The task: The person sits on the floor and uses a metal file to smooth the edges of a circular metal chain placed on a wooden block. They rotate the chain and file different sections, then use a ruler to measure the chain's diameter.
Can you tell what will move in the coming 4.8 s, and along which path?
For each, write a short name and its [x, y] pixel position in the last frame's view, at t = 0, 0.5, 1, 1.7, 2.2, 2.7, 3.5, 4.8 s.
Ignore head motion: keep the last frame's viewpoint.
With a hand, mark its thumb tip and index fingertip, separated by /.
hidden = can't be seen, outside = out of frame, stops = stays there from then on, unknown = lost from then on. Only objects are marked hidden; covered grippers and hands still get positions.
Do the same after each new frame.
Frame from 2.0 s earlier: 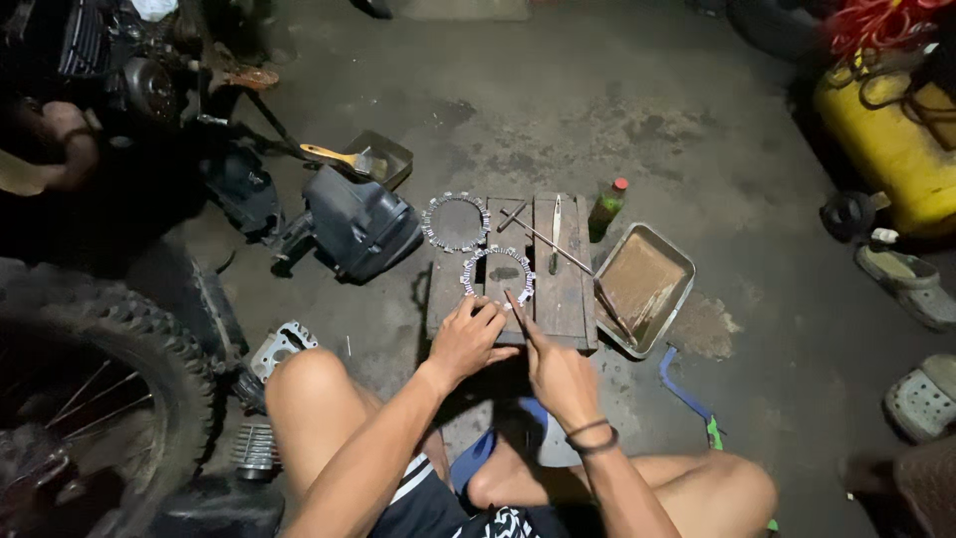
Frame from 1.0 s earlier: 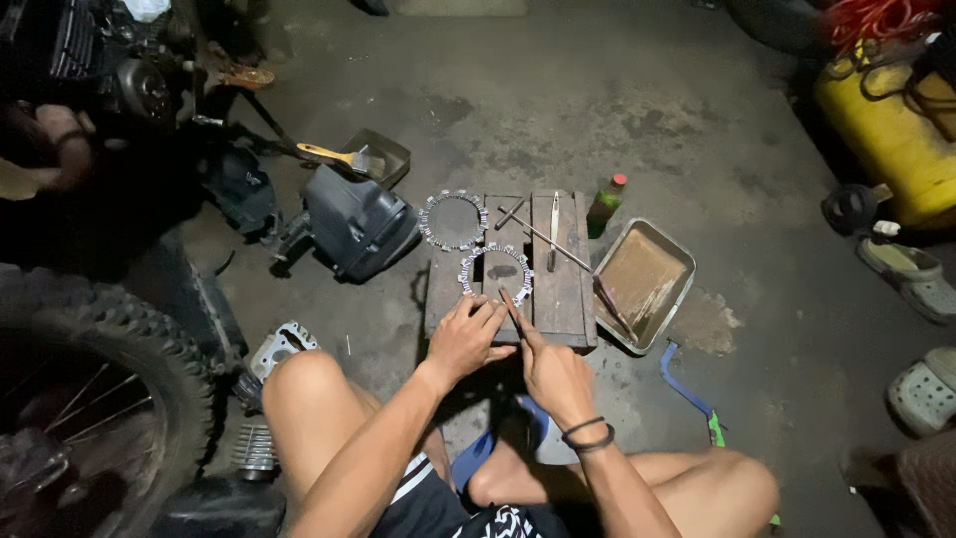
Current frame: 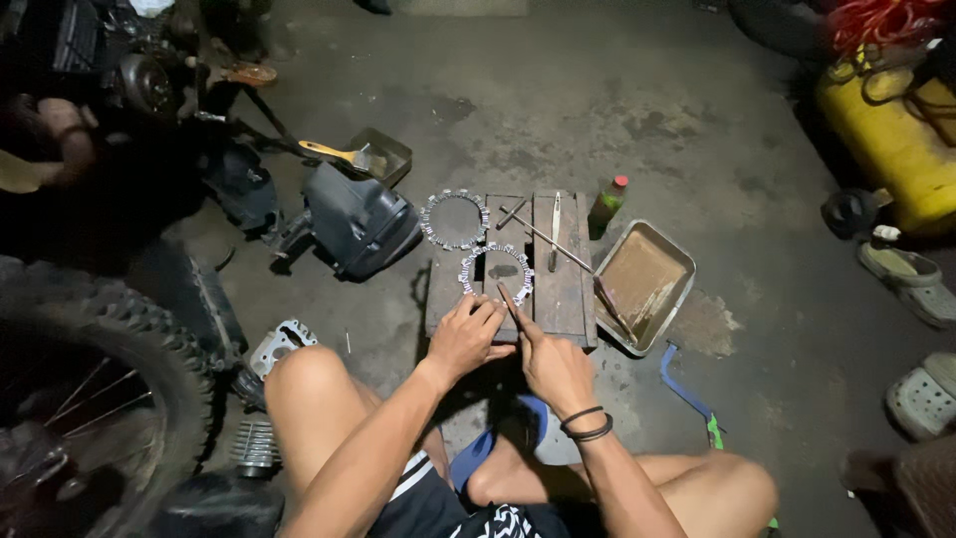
hacksaw blade: [515, 315] [522, 328] [520, 320] [536, 336] [529, 332] [536, 344] [536, 346] [555, 322]
left hand: [510, 352]/[504, 309] [512, 350]/[502, 310] [513, 350]/[503, 313] [515, 347]/[509, 308] [514, 349]/[508, 310] [506, 322]/[499, 299] [475, 285]/[462, 281] [454, 268]/[451, 252]
right hand: [523, 338]/[517, 317] [529, 348]/[519, 325] [531, 343]/[520, 319] [547, 356]/[539, 340] [536, 350]/[526, 324] [544, 358]/[535, 328] [542, 359]/[535, 329] [545, 304]/[543, 304]

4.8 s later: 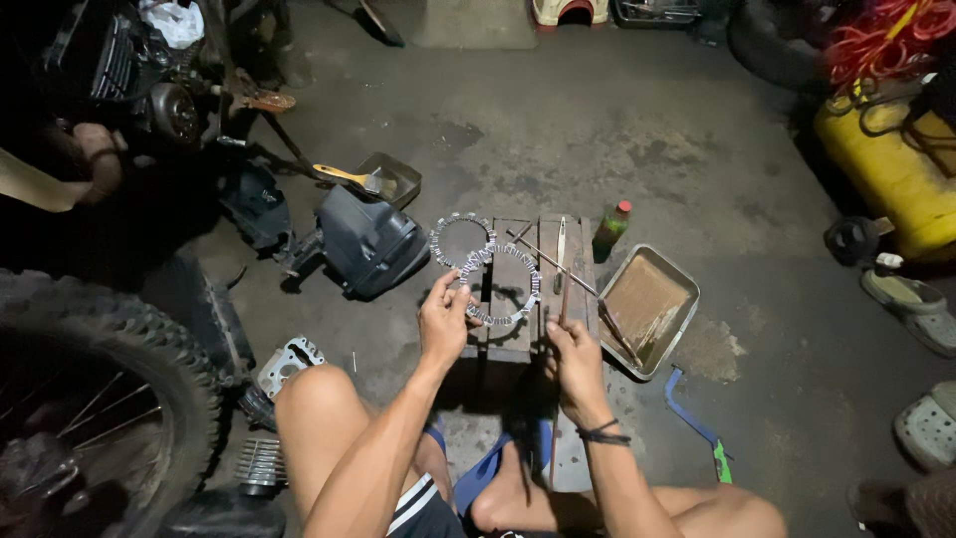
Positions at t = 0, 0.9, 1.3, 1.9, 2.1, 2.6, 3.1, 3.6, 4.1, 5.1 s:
toothed metal clutch ring: [499, 284] [524, 270] [509, 244] [534, 240] [534, 252] [522, 242] [517, 264] [512, 280] [511, 286] [475, 311]
hacksaw blade: [560, 344] [588, 310] [569, 292] [580, 229] [595, 254] [611, 252] [597, 274] [592, 292] [589, 295] [558, 293]
left hand: [462, 289]/[459, 273] [493, 269]/[483, 243] [479, 247]/[465, 221] [500, 254]/[479, 230] [502, 267]/[483, 236] [538, 294]/[524, 255] [540, 317]/[525, 300] [544, 326]/[522, 317] [544, 331]/[521, 321] [510, 331]/[500, 329]
right hand: [550, 326]/[548, 326] [535, 314]/[551, 286] [527, 271]/[528, 251] [561, 246]/[551, 237] [567, 248]/[570, 268] [560, 238]/[561, 252] [556, 261]/[554, 273] [557, 275]/[547, 266] [555, 281]/[546, 265] [558, 306]/[557, 294]

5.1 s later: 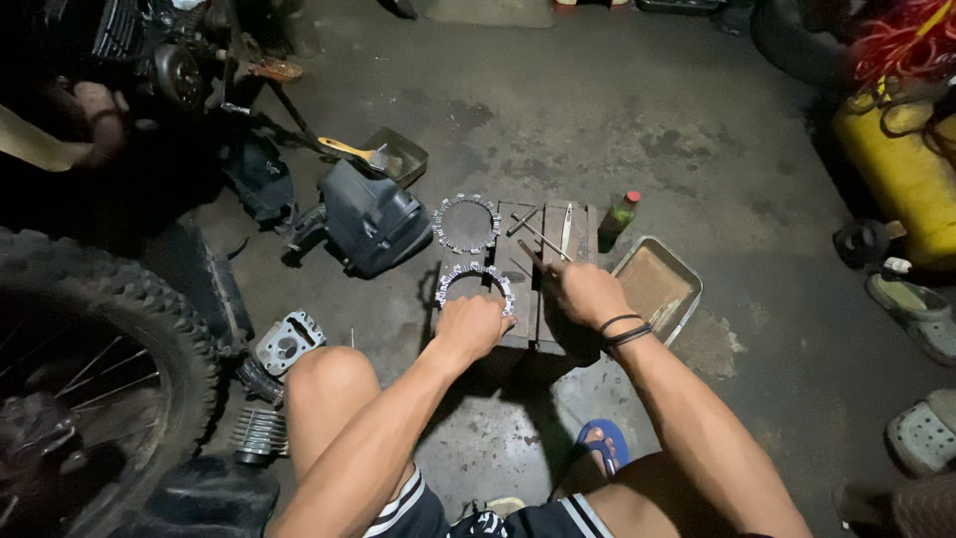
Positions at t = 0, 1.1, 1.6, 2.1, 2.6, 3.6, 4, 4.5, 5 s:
toothed metal clutch ring: [475, 297] [474, 291] [481, 285] [494, 281] [493, 291] [474, 300] [472, 297] [471, 309] [469, 314]
hacksaw blade: [559, 284] [562, 318] stops
T-handle socket wrench: [557, 250] [559, 249] [564, 237] [534, 252] [529, 251] [575, 252] [578, 327] [539, 364] [542, 364]
left hand: [509, 319]/[499, 317] [507, 316]/[496, 314] [511, 317]/[499, 310] [517, 322]/[504, 307] [474, 268]/[462, 243] [467, 275]/[465, 263] [468, 272]/[470, 258] [450, 286]/[444, 283] [464, 287]/[457, 291]
right hand: [559, 297]/[558, 284] [580, 265]/[584, 260] [577, 249]/[584, 252] [532, 261]/[538, 276] [527, 257]/[531, 274] [563, 250]/[550, 252] [567, 315]/[550, 320] [531, 348]/[519, 345] [530, 346]/[520, 346]

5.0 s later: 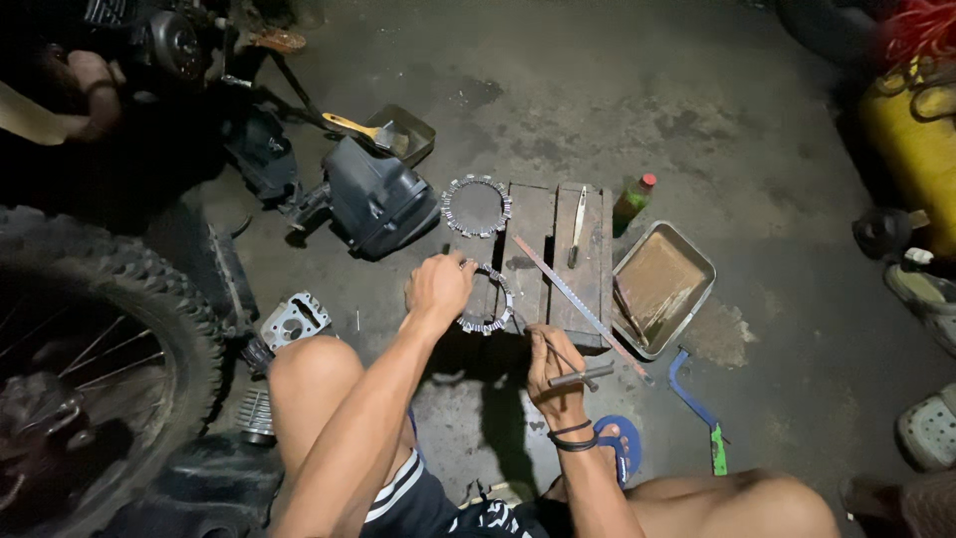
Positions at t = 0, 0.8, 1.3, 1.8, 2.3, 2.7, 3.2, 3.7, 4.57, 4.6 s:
T-handle socket wrench: [554, 351] [541, 356] [553, 377] [547, 358] [541, 350] [548, 348] [563, 343] [555, 340] [561, 294] [562, 294]
left hand: [472, 269]/[465, 273] [468, 266]/[463, 274] [468, 266]/[464, 274] [468, 266]/[463, 275] [469, 263]/[466, 270] [476, 268]/[464, 268] [492, 264]/[490, 259] [495, 275]/[494, 263] [503, 265]/[496, 253] [502, 265]/[495, 254]
right hand: [540, 331]/[529, 330] [523, 336]/[518, 338] [530, 348]/[519, 343] [530, 337]/[522, 338] [524, 333]/[518, 333] [534, 330]/[528, 328] [551, 327]/[537, 321] [541, 321]/[527, 321] [549, 287]/[538, 299] [550, 287]/[539, 300]

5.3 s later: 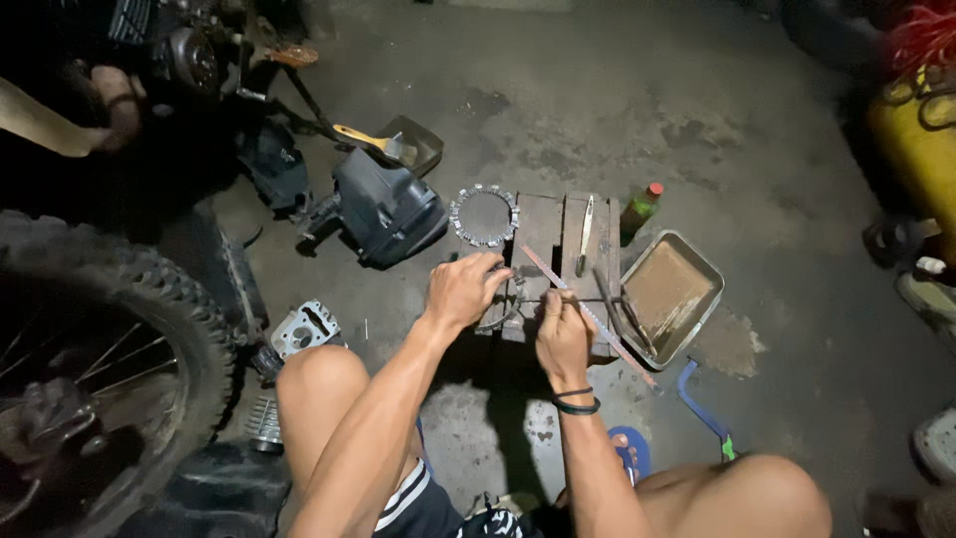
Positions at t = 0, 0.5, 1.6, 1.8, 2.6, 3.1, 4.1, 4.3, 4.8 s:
toothed metal clutch ring: [488, 297] [489, 298] [487, 315] [487, 315] [501, 316] stops
T-handle socket wrench: [568, 300] [584, 305] [571, 334] [563, 341] [567, 329] [573, 329] [570, 322] [566, 320] [558, 320]
left hand: [509, 272]/[502, 261] [509, 273]/[504, 262] [493, 285]/[475, 288] [492, 283]/[473, 289] [507, 282]/[482, 285] [524, 371]/[523, 291] [516, 360]/[513, 288] [518, 359]/[513, 293] [526, 359]/[511, 297]
right hand: [553, 295]/[543, 307] [567, 293]/[551, 312] [579, 351]/[572, 357] [572, 351]/[566, 346] [576, 354]/[569, 351] [585, 346]/[572, 338] [581, 340]/[573, 330] [574, 335]/[562, 325] [567, 347]/[558, 335]

